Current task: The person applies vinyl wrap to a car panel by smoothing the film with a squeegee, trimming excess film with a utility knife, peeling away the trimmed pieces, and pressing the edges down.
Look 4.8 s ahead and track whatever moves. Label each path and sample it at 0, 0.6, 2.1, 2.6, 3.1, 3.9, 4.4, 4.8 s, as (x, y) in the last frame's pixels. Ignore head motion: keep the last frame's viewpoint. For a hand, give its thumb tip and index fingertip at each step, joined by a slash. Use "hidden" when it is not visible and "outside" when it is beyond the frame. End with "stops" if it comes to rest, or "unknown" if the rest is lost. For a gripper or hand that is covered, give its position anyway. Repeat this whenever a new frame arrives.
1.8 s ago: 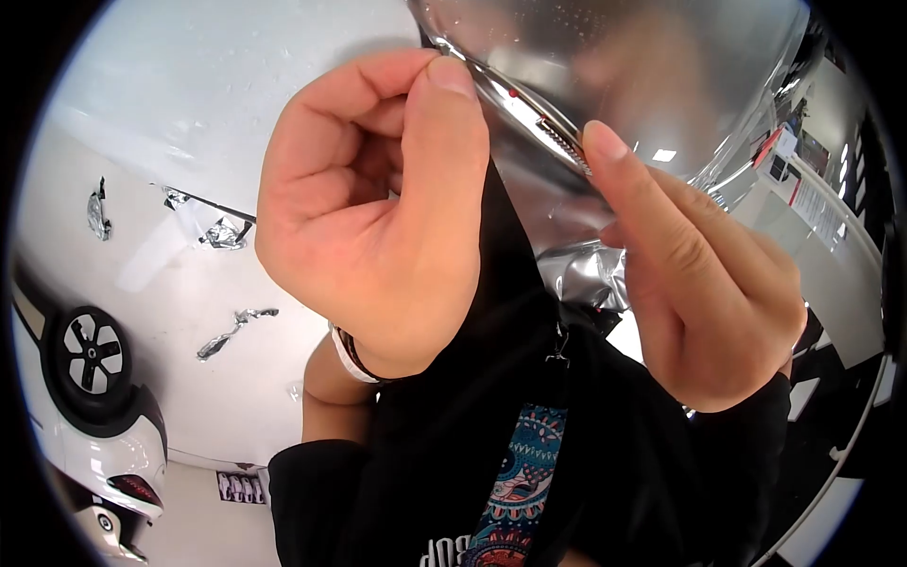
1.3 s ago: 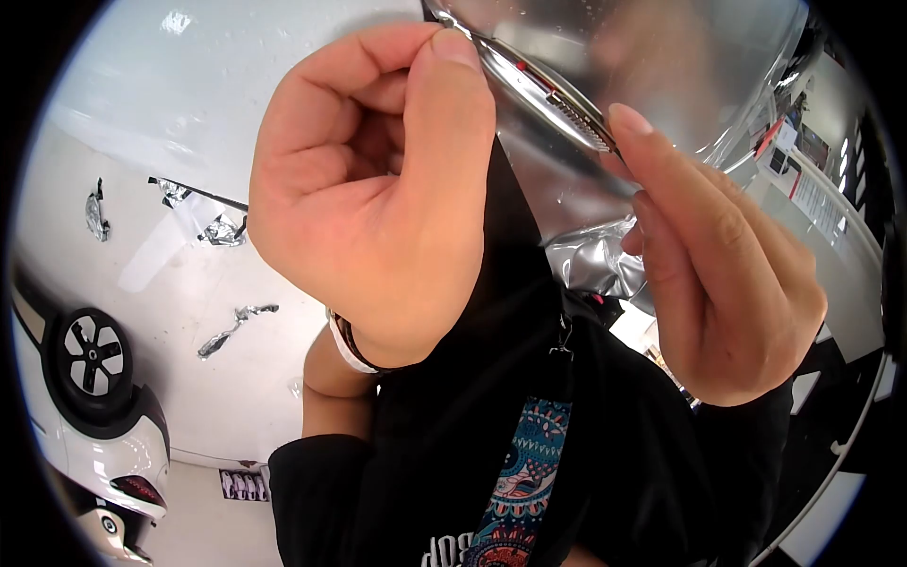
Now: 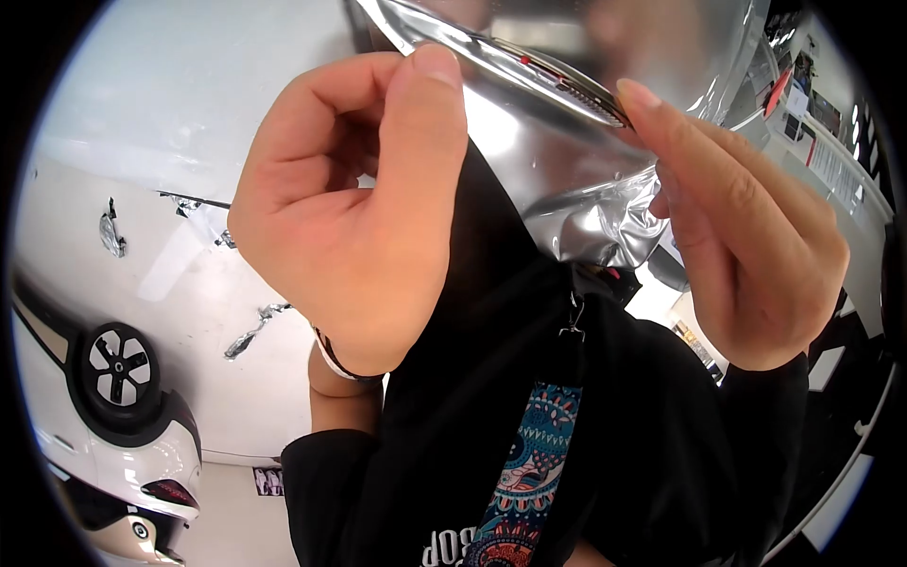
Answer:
silver utility knife: (560, 77) (596, 93) (598, 165) (606, 174) (602, 184) (624, 186) (644, 193) (656, 197)
crumpled silver vinyl film piece: (560, 177) (586, 181) (552, 197) (567, 202) (574, 208) (584, 213) (610, 224) (620, 233)
left hand: (434, 59)/(414, 75) (476, 61)/(451, 81) (454, 171)/(462, 106) (470, 168)/(477, 117) (498, 184)/(497, 132) (515, 192)/(517, 146) (557, 207)/(552, 168) (577, 216)/(575, 178)
right hand: (677, 178)/(633, 94) (704, 181)/(659, 116) (650, 213)/(668, 179) (657, 217)/(669, 181) (668, 227)/(675, 189) (673, 225)/(678, 190) (687, 227)/(698, 193) (698, 228)/(710, 193)

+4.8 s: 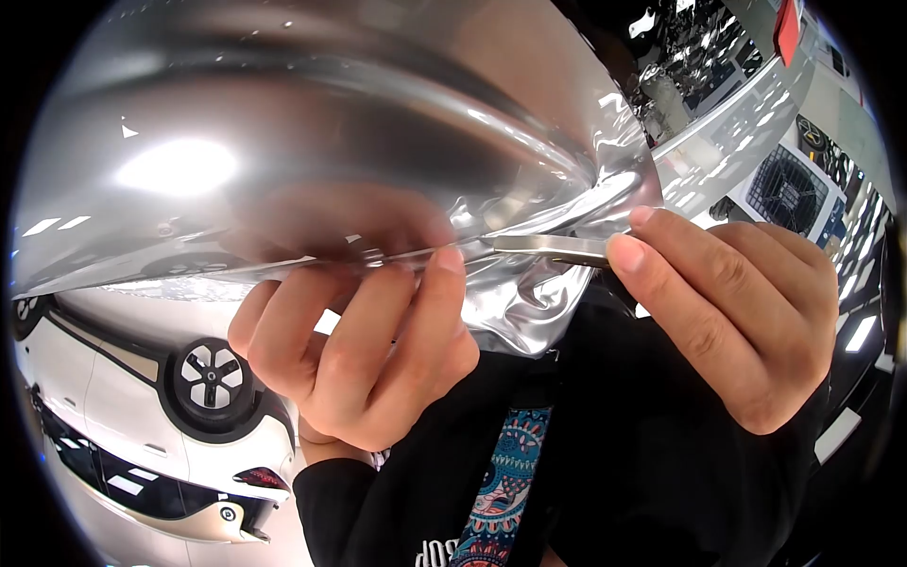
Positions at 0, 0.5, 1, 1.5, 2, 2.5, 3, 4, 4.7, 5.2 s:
silver utility knife: (564, 247) (585, 241) (598, 227) (604, 218) (589, 213) (568, 218) (575, 200) (642, 264) (793, 212) (847, 193)
crumpled silver vinyl film piece: (507, 305) (526, 304) (537, 295) (538, 289) (526, 288) (500, 290) (507, 269) (477, 349) (461, 359) (556, 375)
left hand: (433, 302)/(440, 252) (466, 299)/(481, 250) (488, 293)/(499, 241) (499, 286)/(507, 232) (478, 285)/(498, 237) (464, 282)/(503, 242) (448, 290)/(492, 237) (349, 407)/(320, 371) (328, 402)/(335, 388) (604, 476)/(602, 480)
right hand: (657, 269)/(647, 232) (673, 259)/(660, 221) (681, 238)/(658, 203) (693, 222)/(659, 184) (675, 208)/(641, 175) (673, 193)/(626, 162) (666, 184)/(615, 146) (722, 264)/(694, 234) (811, 252)/(824, 218) (841, 246)/(869, 187)

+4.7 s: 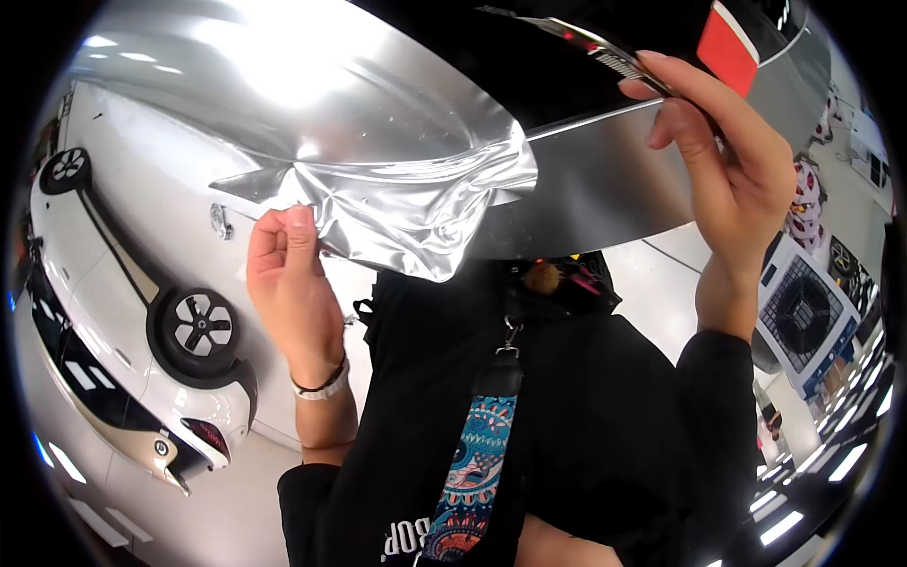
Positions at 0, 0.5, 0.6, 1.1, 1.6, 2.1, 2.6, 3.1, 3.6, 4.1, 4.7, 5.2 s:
silver utility knife: (612, 57) (645, 22) (639, 18) (583, 209) (562, 199) (596, 134) (528, 97) (510, 115) (507, 136) (508, 135) (513, 136) (524, 133)
crumpled silver vinyl film piece: (397, 220) (468, 257) (476, 254) (395, 233) (438, 213) (470, 215) (479, 221) (475, 222) (477, 234) stops
left hand: (293, 206)/(303, 207) (495, 384)/(484, 362) (503, 397)/(494, 372) (456, 348)/(339, 229) (437, 211)/(410, 180) (468, 207)/(454, 187) (455, 211)/(453, 173) (437, 213)/(445, 177) (440, 230)/(448, 190) (444, 227)/(449, 189) (444, 226)/(451, 186) (446, 231)/(448, 193)
right hand: (671, 101)/(646, 54) (686, 75)/(667, 11) (679, 70)/(660, 7) (562, 188)/(562, 137) (508, 177)/(515, 165) (531, 170)/(528, 129) (570, 79)/(541, 61) (555, 97)/(525, 76) (549, 120)/(530, 100) (551, 124)/(532, 100) (555, 127)/(539, 103) (566, 125)/(547, 100)

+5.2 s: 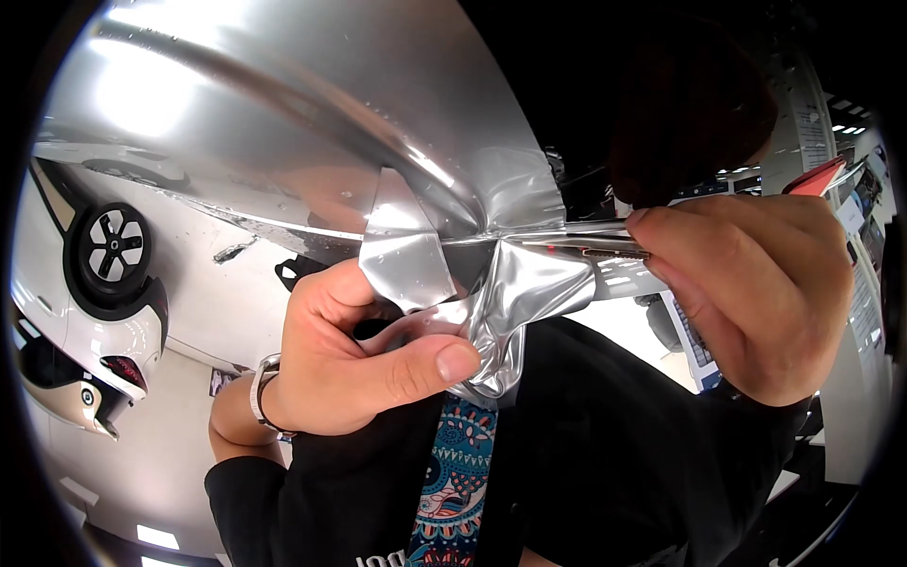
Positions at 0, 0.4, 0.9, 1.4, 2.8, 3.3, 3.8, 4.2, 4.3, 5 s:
silver utility knife: (598, 247) (605, 240) (645, 215) (802, 211) (750, 126) (598, 133) (625, 69) (611, 69) (634, 69) (657, 67)
crumpled silver vinyl film piece: (475, 306) (479, 310) (538, 380) (251, 308) hidden hidden hidden hidden hidden hidden
left hand: (459, 369)/(458, 284) (471, 368)/(460, 287) (515, 426)/(529, 375) (266, 329)/(250, 310) (467, 88)/(590, 97) (399, 83)/(527, 82) (391, 113)/(511, 99) (400, 115)/(521, 103) (404, 114)/(523, 103) (414, 93)/(525, 89)
right hand: (654, 268)/(658, 231) (655, 262)/(652, 198) (703, 249)/(714, 194) (805, 256)/(812, 214) (722, 142)/(732, 125) (553, 177)/(613, 90) (558, 98)/(612, 83) (571, 122)/(601, 95) (589, 126)/(607, 94) (612, 126)/(621, 139)

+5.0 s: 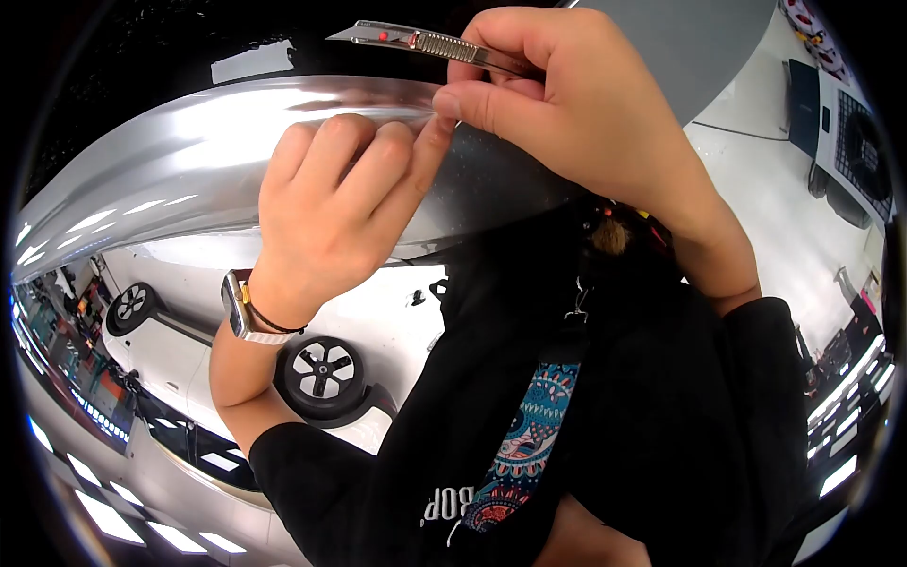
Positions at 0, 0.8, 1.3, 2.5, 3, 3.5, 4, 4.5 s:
silver utility knife: (445, 47) (601, 19) (496, 125) (772, 127) (720, 246) hidden hidden hidden
left hand: (404, 161)/(437, 117) (408, 155)/(478, 100) (415, 138)/(448, 106) (501, 288)/(515, 267) (527, 204)/(507, 212) (503, 229)/(490, 226) (433, 219)/(432, 222) (419, 260)/(419, 259)
right hand: (462, 98)/(490, 90) (549, 39)/(558, 45) (509, 100)/(506, 72) (748, 155)/(732, 114) (712, 268)/(675, 264) unknown

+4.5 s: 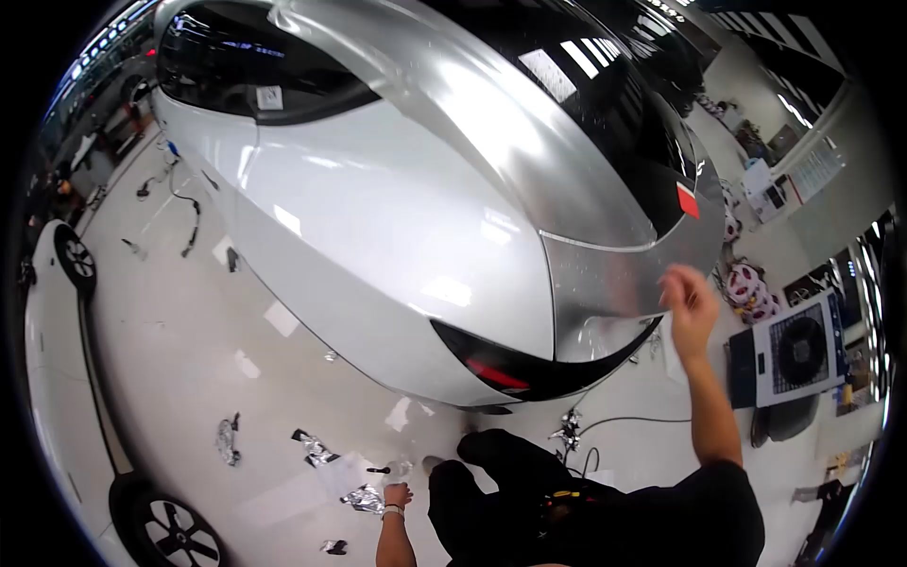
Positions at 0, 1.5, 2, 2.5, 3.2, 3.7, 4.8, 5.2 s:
silver utility knife: hidden outside outside (302, 16) (296, 18) (297, 19) (319, 27) (322, 26)
left hand: (405, 485)/(405, 485) (289, 405)/(299, 406) (271, 33)/(270, 26) (281, 30)/(281, 32) (285, 29)/(284, 32) (285, 29)/(284, 32) (294, 37)/(294, 41) (299, 36)/(299, 43)
right hand: (668, 281)/(670, 266) outside outside (308, 17)/(304, 8) (304, 22)/(300, 9) (308, 25)/(302, 9) (330, 34)/(326, 15) (332, 34)/(331, 16)

